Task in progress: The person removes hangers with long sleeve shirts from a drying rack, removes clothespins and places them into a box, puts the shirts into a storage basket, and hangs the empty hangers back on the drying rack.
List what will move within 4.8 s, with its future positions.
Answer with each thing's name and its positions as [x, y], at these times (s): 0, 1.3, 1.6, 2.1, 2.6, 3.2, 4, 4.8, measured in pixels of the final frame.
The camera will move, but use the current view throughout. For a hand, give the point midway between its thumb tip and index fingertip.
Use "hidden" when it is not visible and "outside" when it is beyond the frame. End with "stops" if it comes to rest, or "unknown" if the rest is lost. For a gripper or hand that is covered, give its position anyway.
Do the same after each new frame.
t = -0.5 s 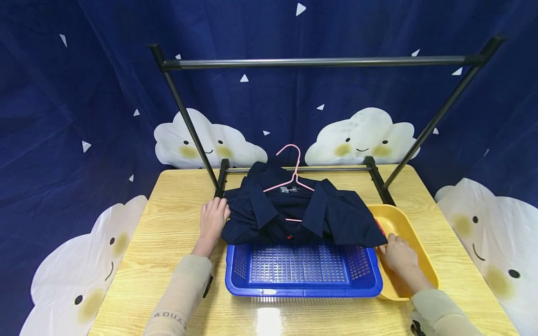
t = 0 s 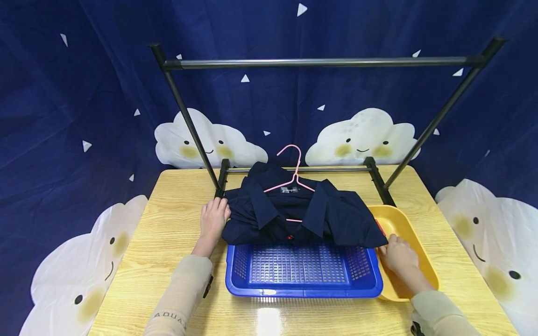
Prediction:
left hand: [228, 204] [228, 204] [228, 204] [232, 201] [255, 198] [262, 194] [274, 193] [282, 193]
right hand: [390, 243] [338, 199] [336, 201] [337, 203] [339, 204] stops

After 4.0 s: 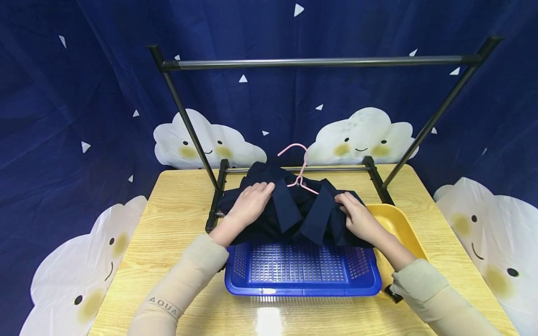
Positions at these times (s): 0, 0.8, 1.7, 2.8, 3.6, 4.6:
pink hanger: [298, 188] [296, 189] [296, 190] [287, 191] [270, 182] [264, 174]
left hand: [272, 193] [280, 192] [278, 193] [270, 188] [261, 182] [261, 176]
right hand: [341, 204] [340, 205] [319, 195] [359, 207] [364, 195] unknown

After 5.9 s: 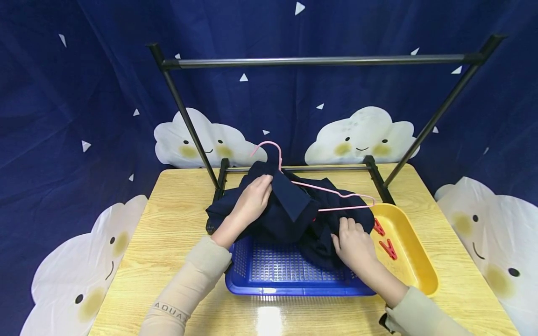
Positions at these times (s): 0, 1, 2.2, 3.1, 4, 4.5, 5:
pink hanger: [280, 183] [288, 184] [293, 188] [315, 184] [340, 174] [351, 171] [362, 165]
left hand: [274, 184] [280, 187] [281, 187] [264, 180] [244, 175] [236, 174] [234, 177]
right hand: [339, 230] [332, 193] [338, 196] [361, 190] [382, 186] [393, 183] [404, 180]

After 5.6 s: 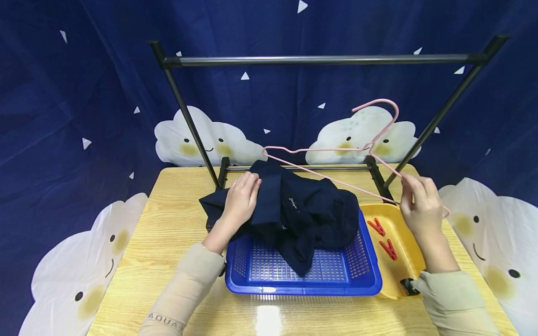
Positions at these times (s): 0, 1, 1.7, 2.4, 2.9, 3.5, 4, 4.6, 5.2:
pink hanger: [367, 159] [369, 157] [366, 157] [363, 158] [361, 158] [360, 159] [364, 157] [367, 151] [368, 140]
left hand: [262, 180] [309, 201] [317, 211] [314, 224] [314, 233] [313, 229] [304, 206] [238, 160] [207, 150]
right hand: [408, 177] [408, 177] [404, 178] [400, 178] [398, 178] [396, 179] [401, 178] [407, 173] [410, 161]

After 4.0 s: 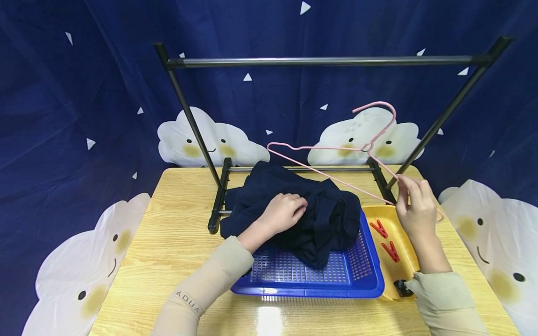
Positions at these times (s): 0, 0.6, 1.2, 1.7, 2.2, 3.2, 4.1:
pink hanger: [366, 159] [369, 153] [370, 142] [379, 118] [389, 105] [385, 112] [384, 111]
left hand: [306, 207] [240, 161] [209, 151] stops
right hand: [403, 179] [409, 174] [412, 162] [421, 143] [429, 131] [418, 138] [414, 142]

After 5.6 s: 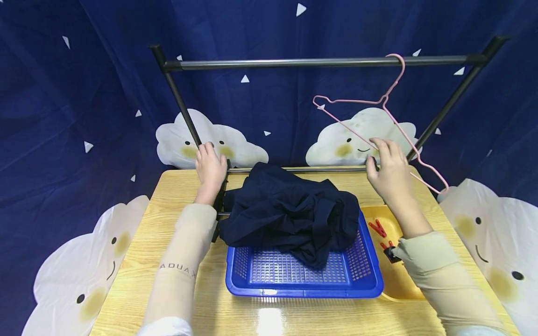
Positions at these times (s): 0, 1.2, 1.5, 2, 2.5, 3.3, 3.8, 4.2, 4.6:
left hand: [221, 150] [269, 191] [269, 192] [267, 192] [267, 194] [266, 193] [266, 190] [266, 187] [270, 187]
right hand: [373, 147] [322, 191] [319, 194] [320, 196] [321, 195] [323, 193] [327, 195] stops

